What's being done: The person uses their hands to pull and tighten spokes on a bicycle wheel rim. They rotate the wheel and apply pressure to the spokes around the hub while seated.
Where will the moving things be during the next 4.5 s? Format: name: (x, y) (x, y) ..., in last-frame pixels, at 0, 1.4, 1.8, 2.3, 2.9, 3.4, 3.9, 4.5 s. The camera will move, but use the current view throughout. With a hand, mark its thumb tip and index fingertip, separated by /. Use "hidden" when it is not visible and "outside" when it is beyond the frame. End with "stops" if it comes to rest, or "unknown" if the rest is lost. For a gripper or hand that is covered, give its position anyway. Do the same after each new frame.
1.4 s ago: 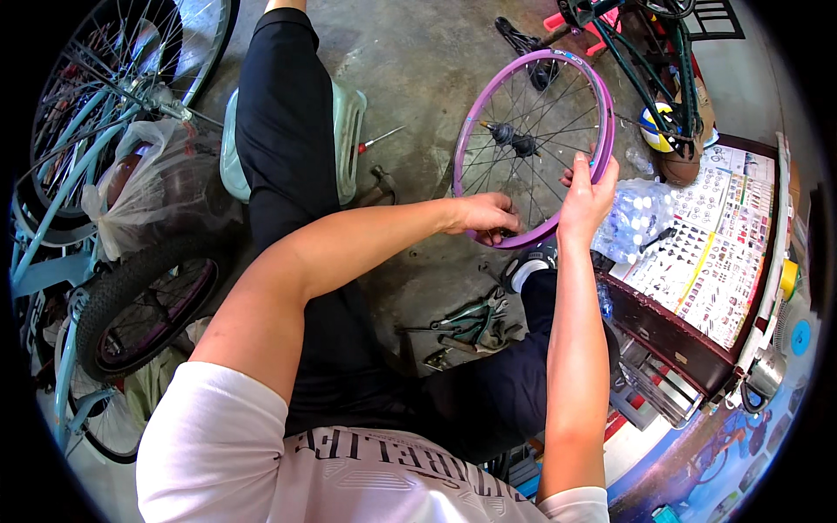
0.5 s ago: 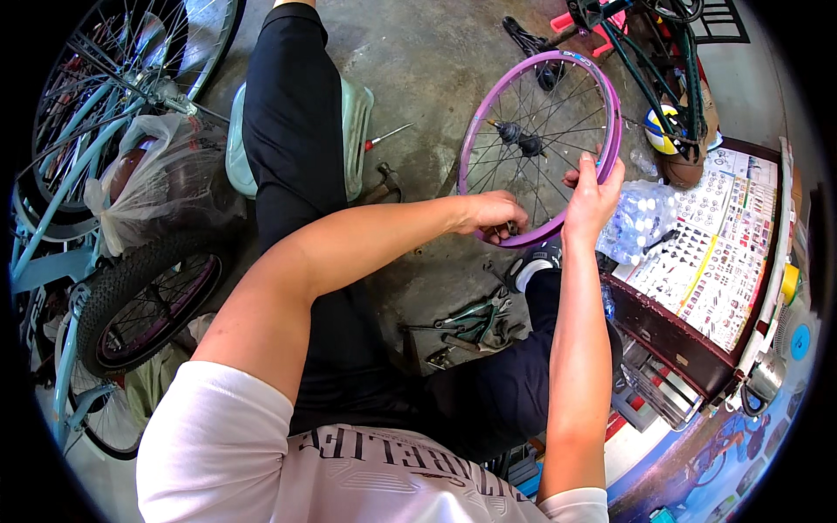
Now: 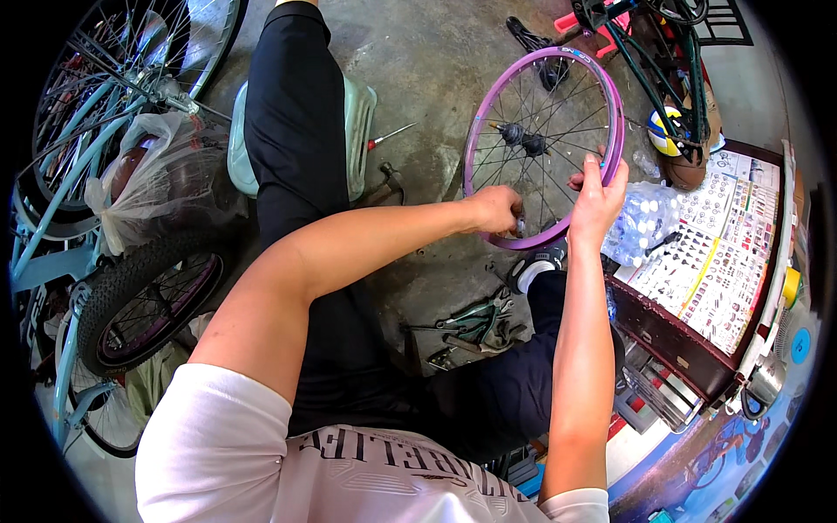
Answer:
left hand: (508, 221)/(518, 217) (528, 224)/(531, 227) (508, 220)/(515, 214) (513, 230)/(522, 228) (533, 226)/(529, 230) (523, 226)/(527, 231) (511, 230)/(522, 228) (519, 229)/(521, 222)

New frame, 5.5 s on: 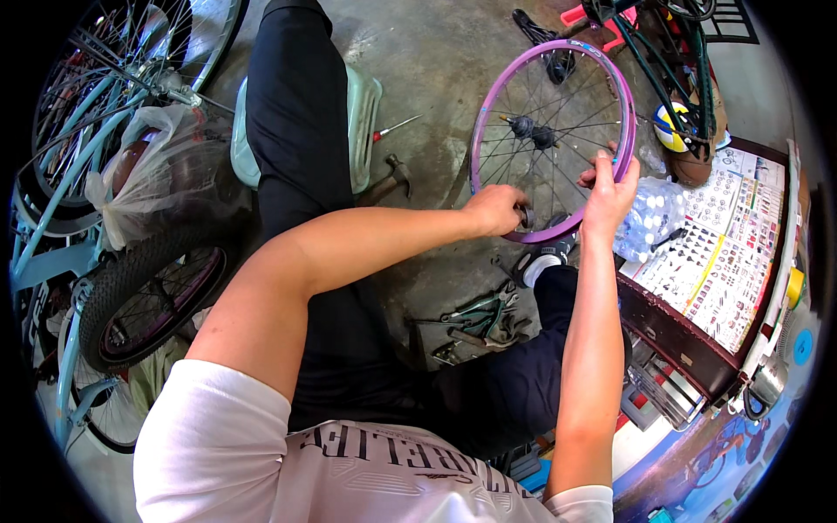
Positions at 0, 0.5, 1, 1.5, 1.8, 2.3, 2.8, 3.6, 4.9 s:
small round metal spoke wrench: (523, 216) (509, 217) (511, 216) (512, 214) (516, 222) (516, 224) (511, 215) (510, 225) (507, 222)
left hand: (516, 212)/(524, 206) (501, 215)/(507, 206) (503, 216)/(508, 209) (503, 216)/(506, 211) (512, 219)/(513, 219) (526, 223)/(521, 221) (503, 213)/(507, 208) (523, 221)/(517, 220) (519, 222)/(517, 221)

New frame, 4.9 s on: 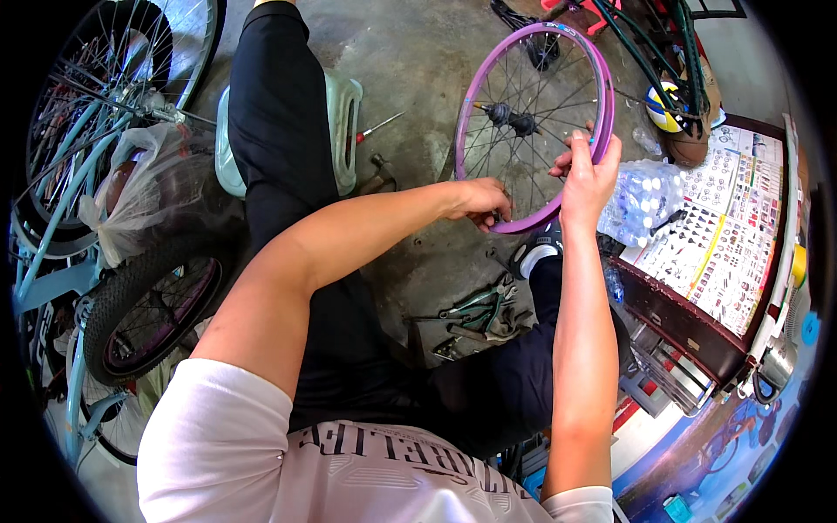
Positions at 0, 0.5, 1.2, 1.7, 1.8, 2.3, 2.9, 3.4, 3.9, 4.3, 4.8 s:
small round metal spoke wrench: (497, 214) (501, 210) (503, 211) (501, 218) (500, 216) (500, 210) (498, 214) (502, 208) (504, 207) (505, 206) (486, 197)
left hand: (510, 214)/(508, 212) (495, 204)/(497, 203) (498, 209)/(501, 210) (512, 216)/(517, 213) (511, 215)/(513, 214) (491, 205)/(500, 200) (512, 212)/(514, 213) (492, 204)/(503, 198) (515, 215)/(509, 211) (494, 203)/(504, 195) (472, 197)/(487, 187)

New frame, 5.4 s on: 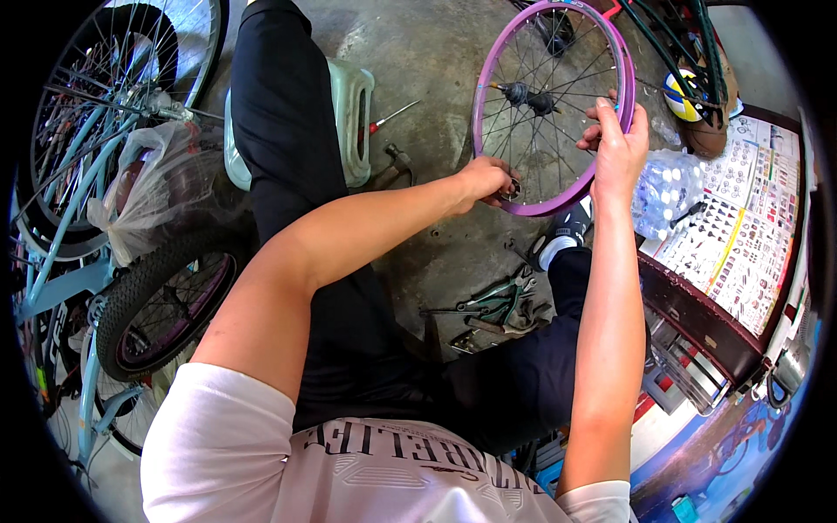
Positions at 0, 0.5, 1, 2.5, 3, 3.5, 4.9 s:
purple spoked bicycle wheel rim: (551, 106) (554, 112) (554, 107) (568, 108) (572, 111) (570, 108) (498, 203)
small round metal spoke wrench: (510, 188) (508, 191) (505, 186) (496, 184) (486, 186) (488, 181) (459, 247)
left hand: (510, 186)/(518, 180) (518, 187)/(516, 186) (504, 181)/(505, 176) (494, 181)/(499, 178) (496, 179)/(494, 178) (489, 181)/(493, 176) (457, 251)/(468, 238)
right hand: (603, 100)/(609, 95) (616, 105)/(621, 103) (615, 102)/(619, 99) (604, 103)/(609, 104) (607, 107)/(612, 113) (606, 106)/(610, 111) (523, 168)/(533, 157)

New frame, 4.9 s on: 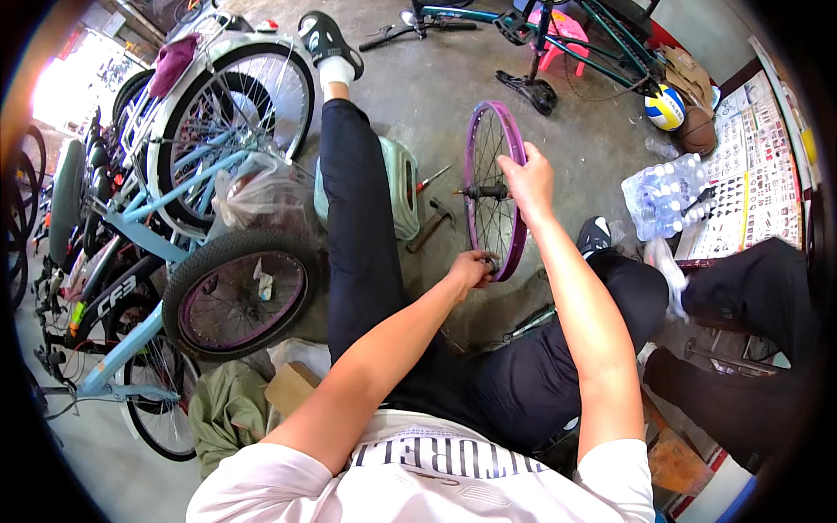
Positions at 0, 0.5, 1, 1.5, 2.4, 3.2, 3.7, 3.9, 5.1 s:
purple spoked bicycle wheel rim: (496, 191) (491, 200) (490, 199) (494, 199) (517, 130) (521, 133) (514, 129) (510, 126) (503, 116)
small round metal spoke wrench: (490, 265) (494, 276) (498, 277) (495, 274) (516, 211) (509, 212) (504, 211) (509, 209) (496, 205)
left hand: (489, 268)/(497, 259) (490, 276)/(495, 266) (498, 270)/(501, 266) (491, 279)/(502, 266) (514, 210)/(520, 206) (517, 206)/(517, 206) (497, 206)/(501, 204) (507, 207)/(513, 206) (489, 202)/(494, 199)
right hand: (501, 159)/(510, 155) (506, 180)/(515, 172) (505, 179)/(514, 171) (511, 179)/(520, 174) (539, 119)/(546, 115) (559, 122)/(564, 120) (543, 120)/(550, 117) (539, 115)/(546, 110) (520, 96)/(533, 96)

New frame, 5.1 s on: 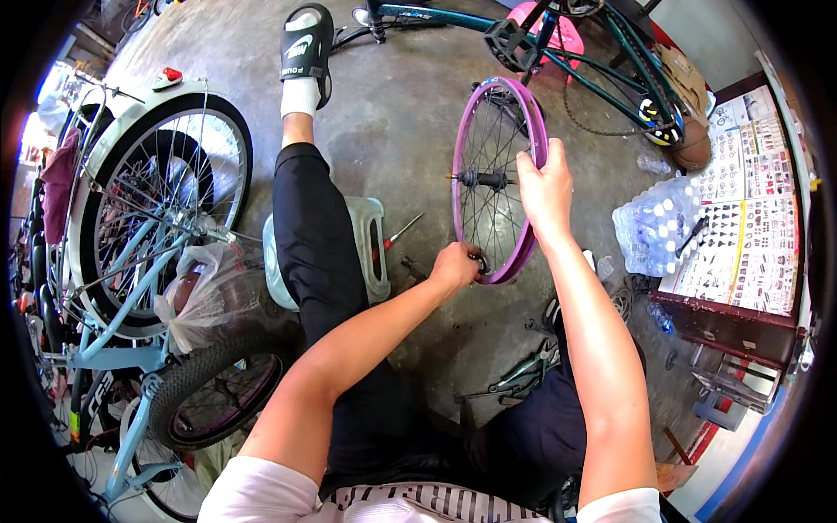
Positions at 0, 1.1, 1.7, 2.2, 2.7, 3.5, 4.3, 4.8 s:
left hand: (473, 264)/(479, 255) (476, 258)/(486, 247) (483, 256)/(483, 247) (490, 264)/(486, 256) (501, 269)/(504, 259) (483, 263)/(489, 254) (491, 265)/(492, 259) (477, 261)/(491, 253)
right hand: (523, 153)/(539, 150) (543, 149)/(552, 149) (539, 148)/(549, 150) (542, 153)/(556, 156) (549, 152)/(556, 154) (552, 155)/(556, 156) (543, 151)/(551, 154) (545, 151)/(553, 158)

